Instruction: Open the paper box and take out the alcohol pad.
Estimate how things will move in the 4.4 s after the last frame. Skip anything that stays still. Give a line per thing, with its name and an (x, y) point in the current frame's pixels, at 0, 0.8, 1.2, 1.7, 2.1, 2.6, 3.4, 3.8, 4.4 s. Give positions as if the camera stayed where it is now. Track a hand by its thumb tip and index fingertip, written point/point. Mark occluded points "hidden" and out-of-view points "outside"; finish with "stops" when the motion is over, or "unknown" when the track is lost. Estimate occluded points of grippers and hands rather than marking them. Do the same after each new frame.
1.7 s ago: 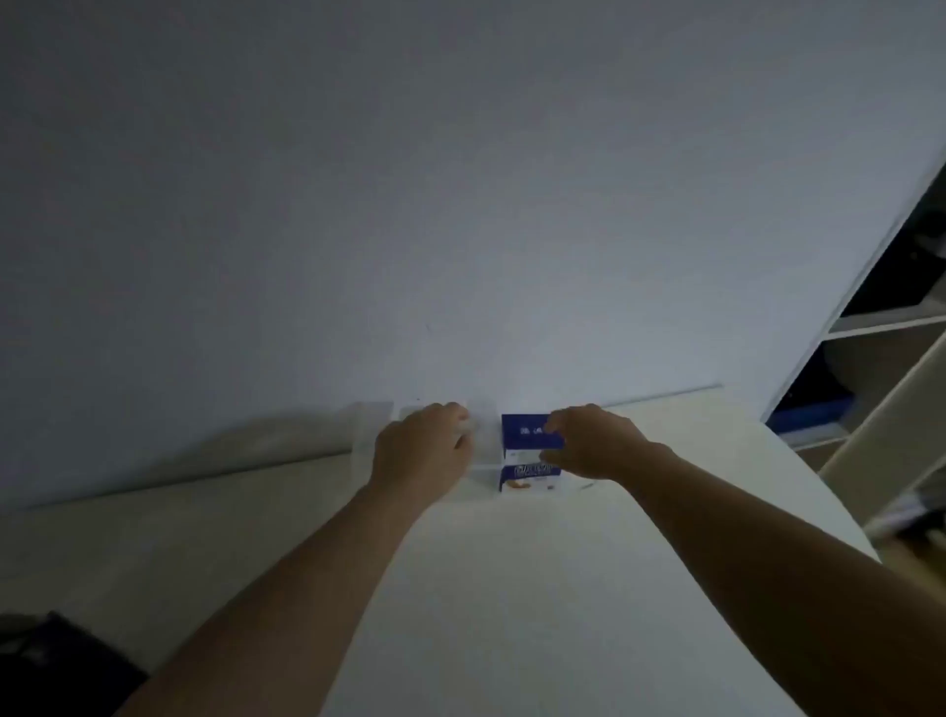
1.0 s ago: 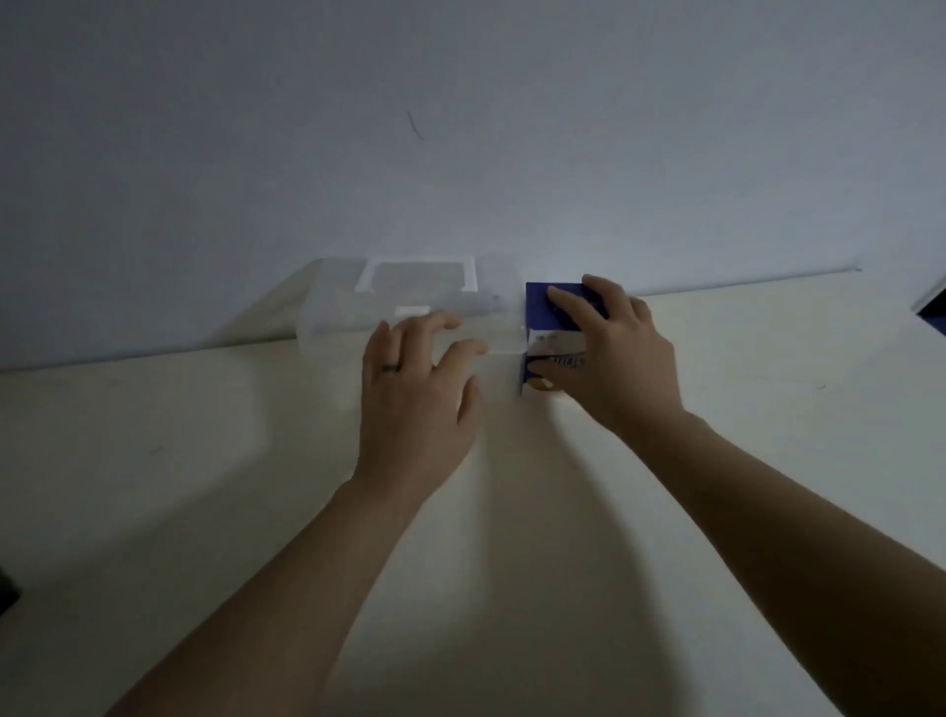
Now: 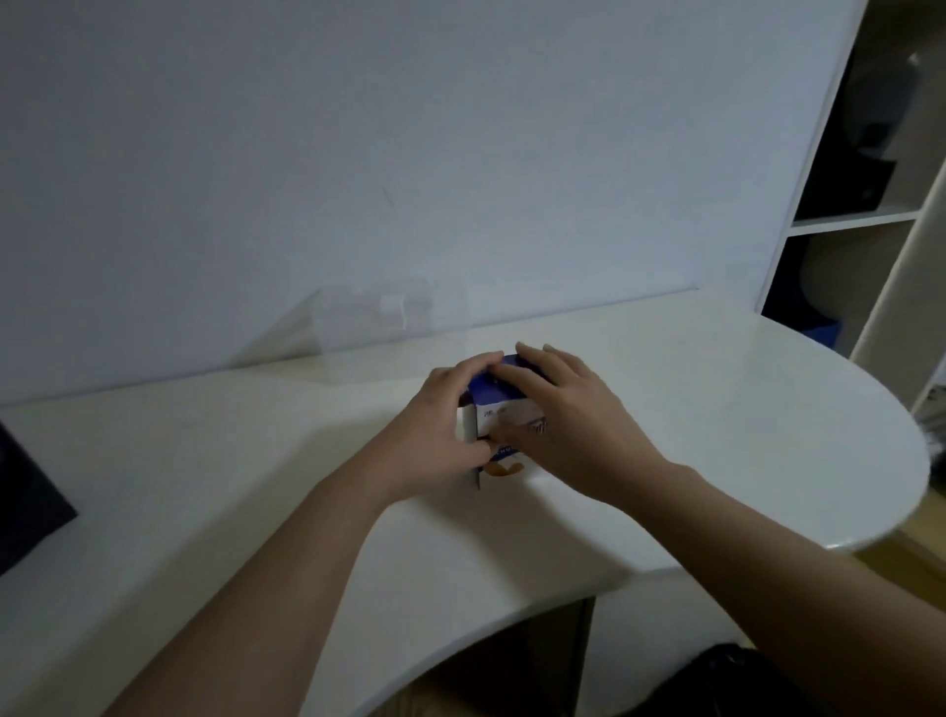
blue and white paper box: (507, 424) (499, 415) (504, 423) (508, 419) (504, 429) (505, 432) (509, 432) (502, 435) (484, 426)
left hand: (502, 441)/(503, 351) (503, 442)/(486, 352) (496, 441)/(489, 358) (518, 379)/(505, 376) (498, 383)/(496, 382) (488, 374)/(482, 346) (507, 405)/(488, 326) (507, 418)/(491, 342) (492, 416)/(484, 329)
right hand: (492, 426)/(492, 356) (507, 427)/(505, 420) (504, 388)/(508, 386) (493, 372)/(503, 354) (517, 397)/(506, 350) (512, 353)/(508, 344) (543, 296)/(538, 326) (486, 353)/(468, 339) (474, 406)/(473, 353)

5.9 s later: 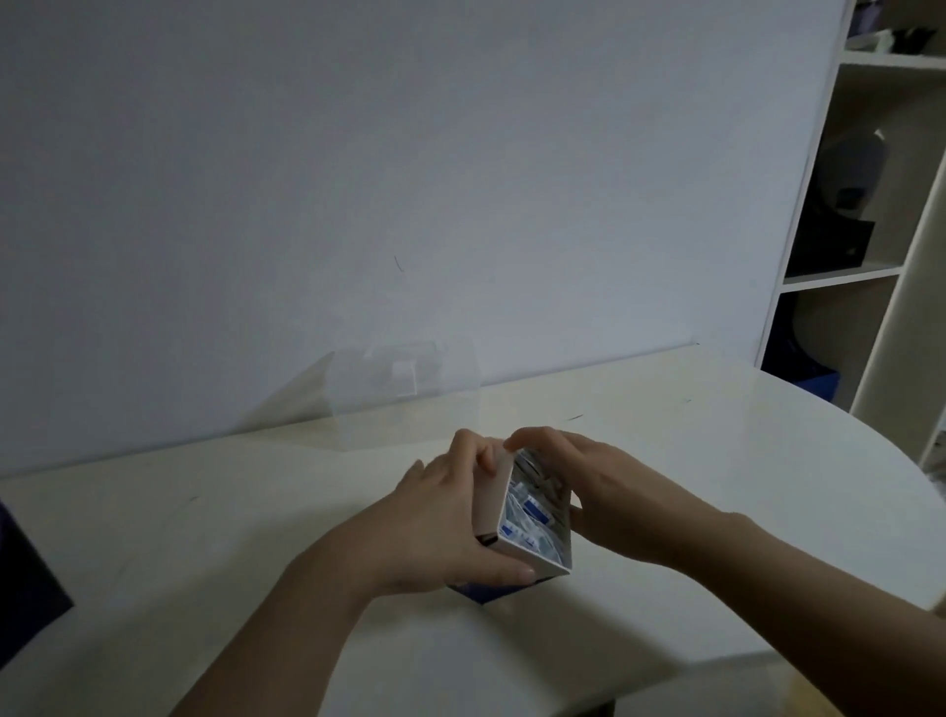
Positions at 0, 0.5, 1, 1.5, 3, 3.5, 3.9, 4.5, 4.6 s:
blue and white paper box: (507, 525) (478, 483) (474, 478) (461, 485) (426, 472) (451, 464) (441, 471) (407, 481) (407, 484)
large pile of wrapped pads: (532, 514) (495, 474) (499, 473) (490, 481) (453, 474) (483, 454) (480, 470) (488, 489) (493, 504)
left hand: (542, 576)/(504, 467) (514, 534)/(472, 394) (512, 526)/(481, 390) (499, 525)/(481, 400) (460, 508)/(434, 395) (483, 497)/(468, 376) (476, 509)/(455, 395) (428, 520)/(406, 410) (430, 516)/(402, 410)
right hand: (532, 497)/(497, 439) (521, 454)/(507, 403) (476, 483)/(471, 446) (458, 504)/(451, 479) (462, 477)/(448, 439) (455, 478)/(456, 459) (470, 476)/(475, 489) (542, 478)/(541, 484) (547, 472)/(545, 470)

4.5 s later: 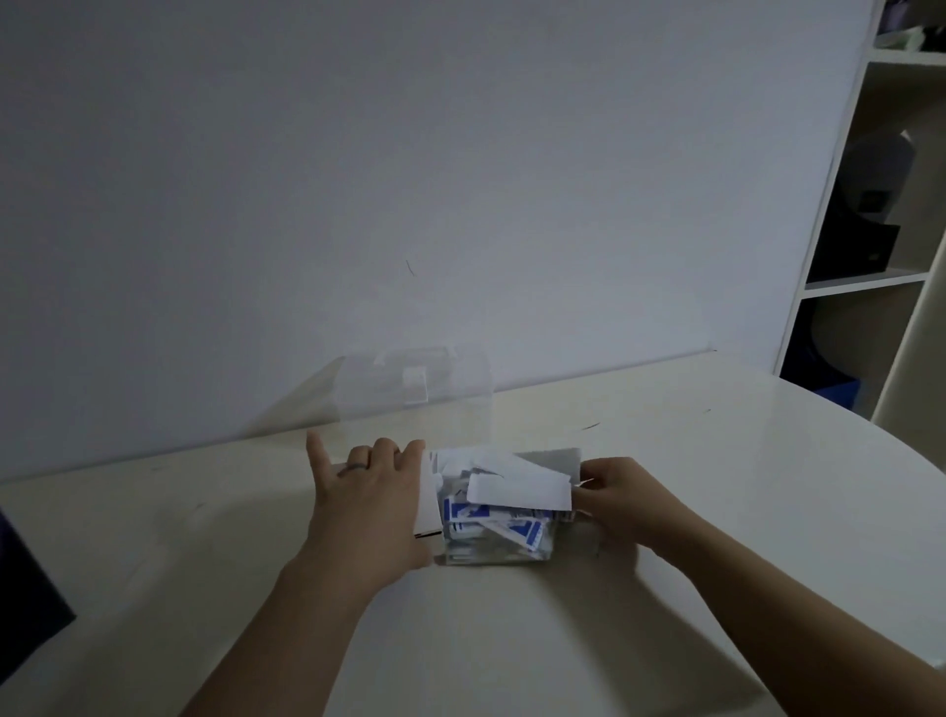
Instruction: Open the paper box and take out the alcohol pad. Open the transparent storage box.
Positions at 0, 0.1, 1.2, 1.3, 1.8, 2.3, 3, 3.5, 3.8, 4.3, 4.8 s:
blue and white paper box: (418, 495) (418, 499) (428, 466) (438, 462) (476, 468) (451, 468) (430, 441) (454, 430) (513, 385) (767, 431) (779, 433)
large pile of wrapped pads: (503, 506) (508, 522) (566, 515) stops
bundle of wrapped pads: hidden hidden (459, 461) (469, 460) (510, 469) (500, 472) (538, 474) (538, 474) (538, 474) hidden hidden
left hand: (440, 537)/(418, 421) (442, 533)/(414, 421) (469, 510)/(437, 385) (479, 507)/(447, 376) (489, 541)/(489, 404) (490, 511)/(463, 393) (460, 501)/(419, 379) (485, 480)/(422, 355) (487, 466)/(448, 356) (578, 515)/(563, 454) (466, 458)/(449, 434)
right hand: (559, 494)/(557, 499) (564, 488)/(562, 484) (515, 477)/(502, 427) (485, 475)/(474, 416) (474, 484)/(458, 452) (508, 477)/(498, 469) (509, 475)/(507, 405) (479, 502)/(458, 489) (565, 451)/(546, 433) (770, 427)/(753, 410) (556, 466)/(556, 408)

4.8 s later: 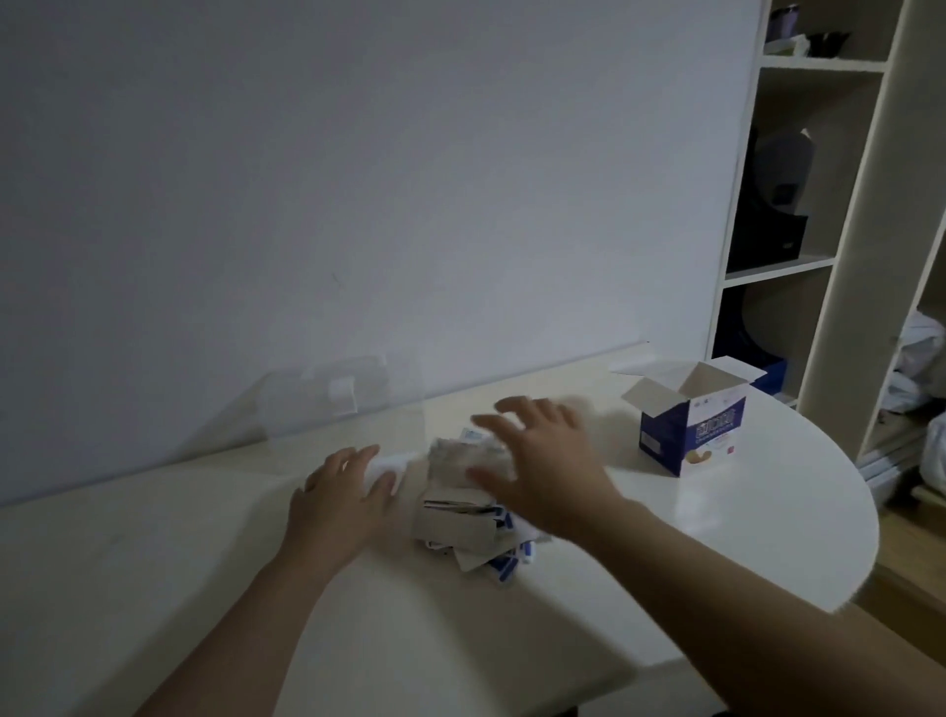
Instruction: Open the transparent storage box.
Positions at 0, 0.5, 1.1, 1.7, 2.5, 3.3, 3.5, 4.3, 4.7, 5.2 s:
transparent plastic storage box: (343, 409) (343, 409) (343, 409) (333, 404) (292, 517) (294, 523) (287, 514) (253, 515) (285, 523) (261, 529)
large pile of wrapped pads: (476, 503) (508, 476) (544, 482) stops
left hand: (390, 465)/(376, 442) (456, 500)/(457, 478) (354, 424)/(346, 378) (313, 413)/(297, 379) (249, 503)/(234, 470) (268, 527)/(181, 461) (246, 507)/(132, 456) (219, 534)/(199, 557) (195, 534)/(176, 562) (201, 526)/(193, 550)
right hand: (465, 466)/(467, 409) (455, 529)/(459, 473) (432, 480)/(435, 408) (363, 427)/(378, 366) (282, 549)/(270, 457) (286, 449)/(259, 451) (280, 357)/(252, 364) (282, 390)/(253, 335) (266, 402)/(266, 344) (245, 477)/(266, 455)

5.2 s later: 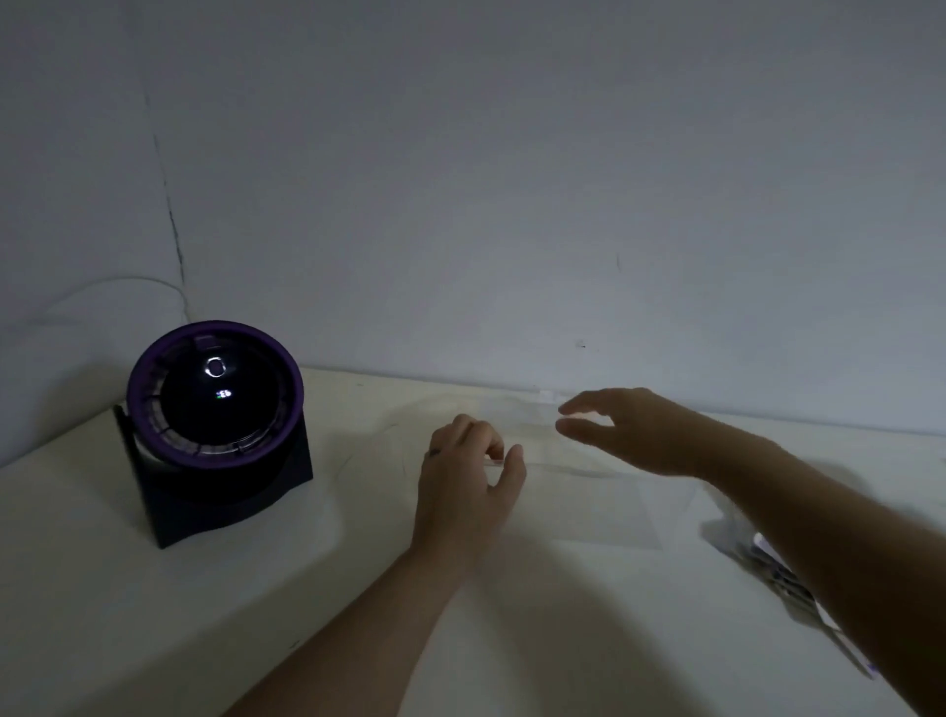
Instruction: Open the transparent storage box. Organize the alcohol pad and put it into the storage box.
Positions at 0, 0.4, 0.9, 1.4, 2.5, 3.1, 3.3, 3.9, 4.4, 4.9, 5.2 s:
transparent plastic storage box: (562, 473) (555, 446) (571, 438) stops
large pile of wrapped pads: (783, 574) (783, 574) (847, 560) (828, 564) stops
handful of wrapped pads: hidden hidden hidden (855, 537) (577, 516) (599, 541) (596, 547) (598, 575) (627, 595) stops
small stack of wrapped pads: hidden hidden hidden hidden hidden hidden (542, 526) (501, 516) (509, 519) (469, 482) (452, 490)
blue and white wrapped pad: hidden hidden hidden hidden hidden hidden hidden hidden (584, 464) (468, 470) hidden
blue and white wrapped pad: hidden hidden hidden hidden hidden hidden hidden (561, 586) (561, 586) (552, 574) (593, 539)
left hand: (516, 449)/(497, 465) (502, 415)/(499, 428) (667, 518)/(681, 520) (670, 543)/(685, 547) (542, 511)/(564, 496) (570, 529)/(551, 485) (570, 534)/(546, 519) (504, 490)/(531, 480) (530, 470)/(540, 471) (470, 444)/(489, 440) (459, 455)/(478, 452)
right hand: (555, 422)/(554, 408) (609, 460)/(591, 410) (775, 570)/(782, 501) (786, 531)/(774, 492) (542, 497)/(524, 500) (566, 518)/(549, 521) (556, 524)/(540, 528) (605, 529)/(599, 542) (598, 475)/(607, 479) (537, 591)/(551, 549) (583, 549)/(606, 574)

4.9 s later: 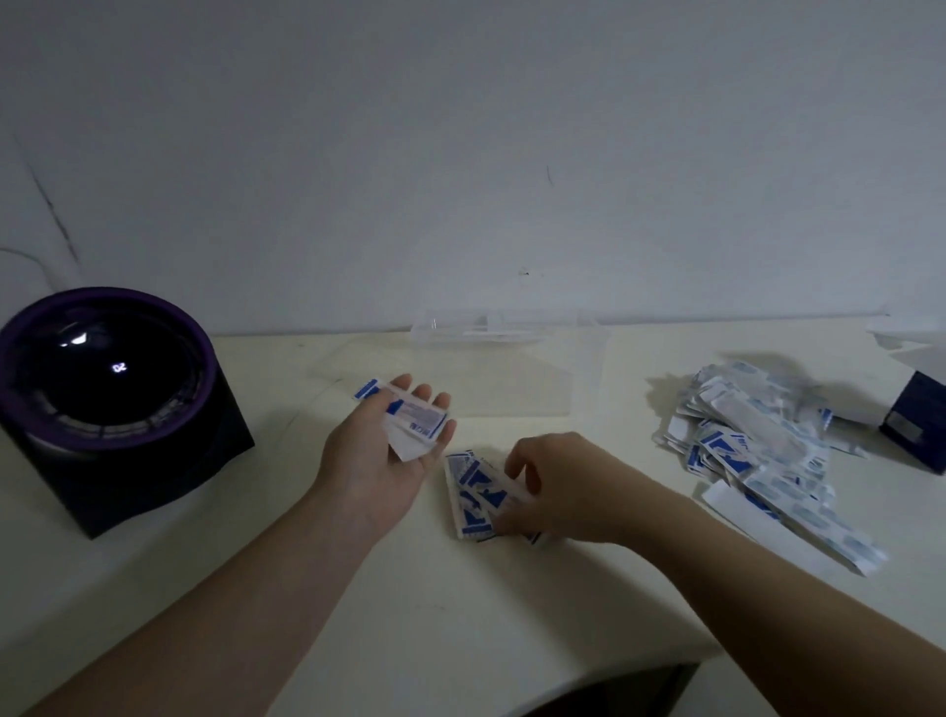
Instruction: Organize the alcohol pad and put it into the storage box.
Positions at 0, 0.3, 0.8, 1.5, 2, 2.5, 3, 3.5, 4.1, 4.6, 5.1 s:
small stack of wrapped pads: (405, 421) (390, 433) (424, 423) (371, 421) (366, 422) (407, 426) (368, 424) (419, 433) (400, 425) (414, 430) (428, 430)
blue and white wrapped pad: (497, 495) (534, 455) (438, 418) hidden hidden hidden hidden hidden hidden hidden hidden
pair of wrapped pads: hidden (473, 502) (473, 502) (480, 491) (463, 417) (422, 437) hidden hidden hidden hidden hidden
blue and white wrapped pad: hidden hidden hidden hidden (478, 493) (478, 493) (472, 488) (425, 405) (398, 410) (413, 412) hidden
few fanned wrapped pads: hidden hidden hidden hidden hidden hidden hidden hidden (546, 471) (565, 410) (492, 431)
left hand: (400, 383)/(420, 376) (394, 397)/(412, 391) (450, 392)/(475, 391) (392, 388)/(404, 384) (389, 385)/(392, 385) (419, 381)/(448, 386) (373, 381)/(390, 392) (450, 392)/(457, 403) (424, 404)/(437, 399) (436, 406)/(455, 403) (475, 403)/(483, 416)
right hand: (485, 513)/(499, 473) (528, 467)/(552, 486) (449, 413)/(446, 433) (453, 499)/(506, 477) (432, 413)/(453, 428) (399, 418)/(404, 394) (450, 498)/(459, 472) (438, 378)/(435, 387) (516, 502)/(541, 482) (543, 420)/(510, 418) (467, 424)/(457, 449)

